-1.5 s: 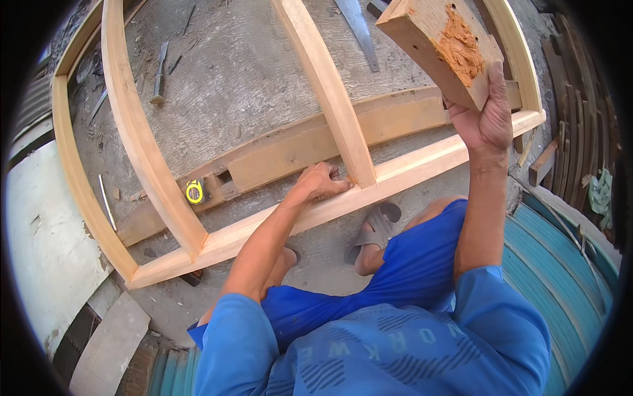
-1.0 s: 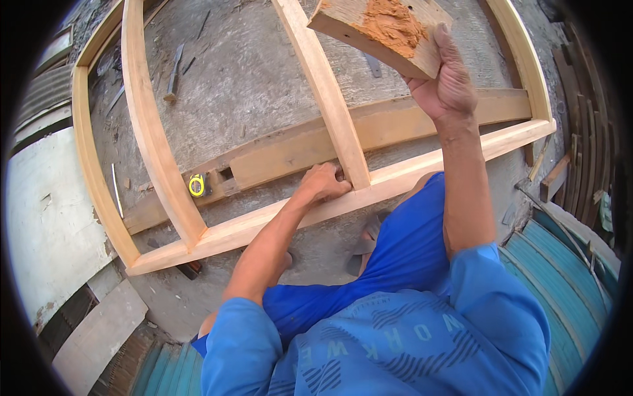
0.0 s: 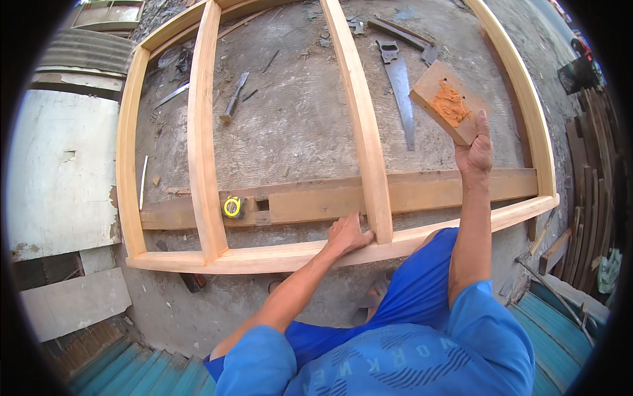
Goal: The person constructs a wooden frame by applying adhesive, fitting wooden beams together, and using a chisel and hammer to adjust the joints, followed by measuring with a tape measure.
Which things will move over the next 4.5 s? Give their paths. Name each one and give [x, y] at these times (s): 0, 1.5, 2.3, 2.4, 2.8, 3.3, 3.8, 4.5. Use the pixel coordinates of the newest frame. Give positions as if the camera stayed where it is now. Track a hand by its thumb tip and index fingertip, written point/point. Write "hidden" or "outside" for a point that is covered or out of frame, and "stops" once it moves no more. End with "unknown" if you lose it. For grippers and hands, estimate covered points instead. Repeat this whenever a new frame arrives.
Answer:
wooden block with orange putty: [449, 102] [428, 113] [425, 113] [425, 111] [429, 108] [429, 107] [428, 109] [423, 109]
left hand: [372, 233]/[356, 216] [358, 247]/[355, 240] [372, 243]/[362, 241] [372, 243]/[362, 240] [368, 242]/[363, 237] [353, 244]/[361, 242] [344, 236]/[356, 230] [355, 243]/[365, 244]
right hand: [483, 114]/[471, 106] [452, 111]/[448, 113] [451, 110]/[449, 113] [451, 110]/[449, 112] [458, 110]/[453, 110] [458, 109]/[454, 109] [456, 109]/[451, 109] [454, 107]/[447, 105]

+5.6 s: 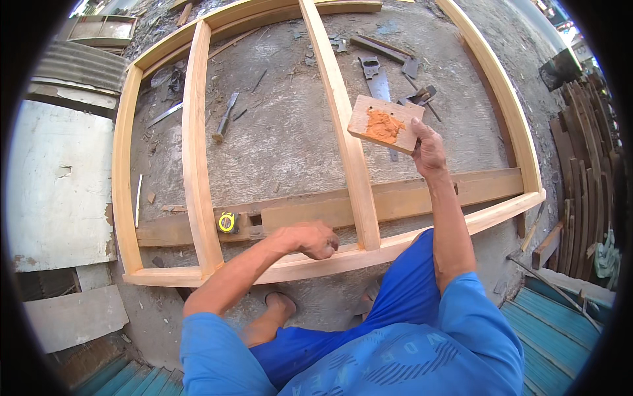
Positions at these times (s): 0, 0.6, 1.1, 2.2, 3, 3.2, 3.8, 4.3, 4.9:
wooden block with orange putty: [385, 124] [294, 215] [239, 226] [201, 344] [206, 329] stops
chisel with dark handle: [226, 118] [226, 118] [226, 118] [226, 118] [226, 118] [226, 118] [257, 144] [331, 218] [369, 264]
thin putty applicator stick: hidden [319, 163] [237, 221] [275, 218] [282, 216] stops
left hand: [328, 250]/[337, 244] [274, 241]/[279, 218] [235, 255]/[234, 236] [212, 348]/[212, 344] [221, 250]/[199, 238] [223, 249]/[202, 238] [224, 247]/[199, 232] [338, 229]/[344, 203] [403, 297]/[408, 288]
right hand: [416, 121]/[408, 121] [337, 169]/[333, 168] [270, 219]/[269, 214] [295, 224]/[296, 218] [246, 146]/[237, 125] [233, 143]/[229, 127] [280, 157]/[286, 144] [360, 232]/[361, 172] [369, 258]/[365, 242]

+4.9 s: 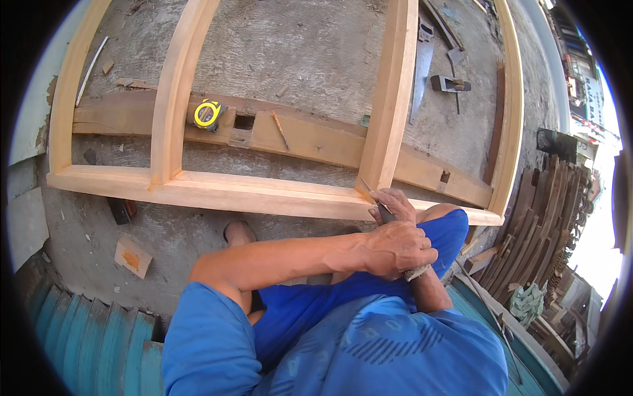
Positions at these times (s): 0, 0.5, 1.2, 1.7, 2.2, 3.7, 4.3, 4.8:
chisel with dark handle: [390, 222] [385, 214] [404, 215] [392, 190] [395, 192] [399, 208] [413, 186] [435, 202]
left hand: [408, 266]/[419, 259] [397, 259]/[413, 251] [424, 253]/[434, 245] [407, 228]/[419, 219] [405, 231]/[418, 220] [394, 241]/[414, 230] [402, 207]/[417, 200] [397, 198]/[403, 170]
right hand: [370, 211]/[374, 192] [371, 200]/[375, 190] [380, 206]/[380, 198] [377, 177]/[382, 167] [375, 180]/[380, 174] [370, 186]/[372, 178] [375, 166]/[377, 154] [390, 192]/[391, 184]

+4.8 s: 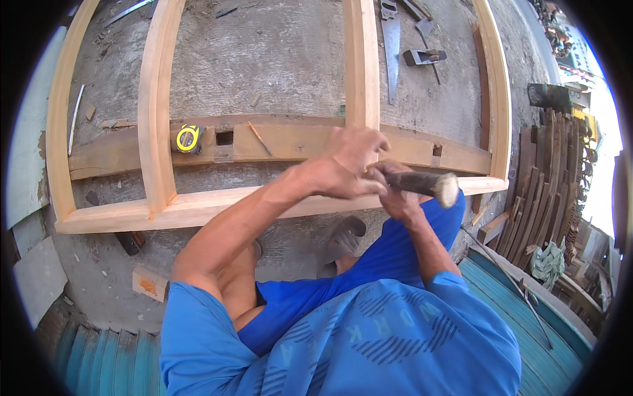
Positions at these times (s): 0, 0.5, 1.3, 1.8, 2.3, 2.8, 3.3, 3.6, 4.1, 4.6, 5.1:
chisel with dark handle: [410, 182] [435, 140] [437, 132] [385, 127] [381, 134] [371, 135] [369, 140] [395, 109] [409, 115] [370, 152] [347, 168]
left hand: [378, 184]/[378, 155] [347, 190]/[336, 167] [337, 180]/[342, 178] [414, 125]/[405, 105] [408, 122]/[400, 119] [397, 122]/[392, 115] [397, 125]/[391, 122] [415, 106]/[409, 97] [446, 144]/[449, 136] [345, 135]/[323, 81] [326, 93]/[326, 109]
right hand: [372, 179]/[373, 170] [400, 117]/[398, 118] [406, 115]/[401, 115] [363, 159]/[358, 145] [359, 159]/[358, 144] [362, 160]/[359, 150] [359, 171]/[360, 166] [366, 135]/[366, 130] [381, 136]/[381, 116] [368, 166]/[357, 149] [351, 188]/[336, 170]

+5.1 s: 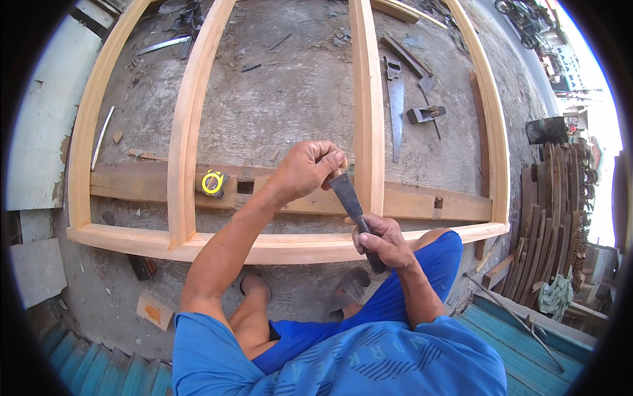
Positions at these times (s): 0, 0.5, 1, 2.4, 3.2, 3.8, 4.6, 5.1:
chisel with dark handle: [358, 220] [362, 213] [361, 201] [353, 221] [359, 224] [397, 196] [390, 196] [396, 215]
left hand: [343, 154]/[342, 169] [347, 186]/[347, 157] [354, 179]/[353, 172] [327, 145]/[339, 173] [337, 170]/[337, 163] [336, 172]/[324, 150] [415, 184]/[405, 179] [426, 238]/[431, 223]
right hand: [361, 237]/[348, 221] [356, 229]/[355, 207] [349, 220]/[359, 213] [362, 226]/[337, 216] [378, 212]/[356, 192] [370, 199]/[378, 182] [366, 226]/[365, 210] [373, 206]/[372, 191]

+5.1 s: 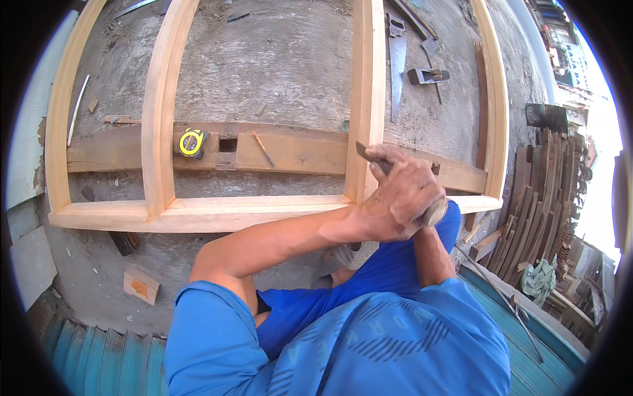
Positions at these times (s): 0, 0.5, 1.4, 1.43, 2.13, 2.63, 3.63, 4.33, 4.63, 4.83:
chisel with dark handle: [398, 180] [379, 182] [426, 189] [433, 184] [445, 155] [440, 153] [442, 152] [252, 195] [157, 281] [189, 286]
left hand: [430, 211]/[438, 196] [392, 213]/[402, 203] [338, 183]/[334, 155] [336, 189]/[332, 164] [328, 179]/[331, 170] [325, 199]/[342, 198] [342, 188]/[348, 192] [273, 224]/[273, 197] [173, 271]/[159, 266] [199, 280]/[193, 280]
right hand: [371, 167]/[371, 151] [363, 170]/[362, 156] [394, 175]/[397, 170] [398, 169]/[400, 163] [412, 145]/[417, 140] [409, 145]/[413, 142] [411, 143]/[414, 140] [273, 188]/[256, 175] [269, 175]/[274, 172] [229, 196]/[219, 193]

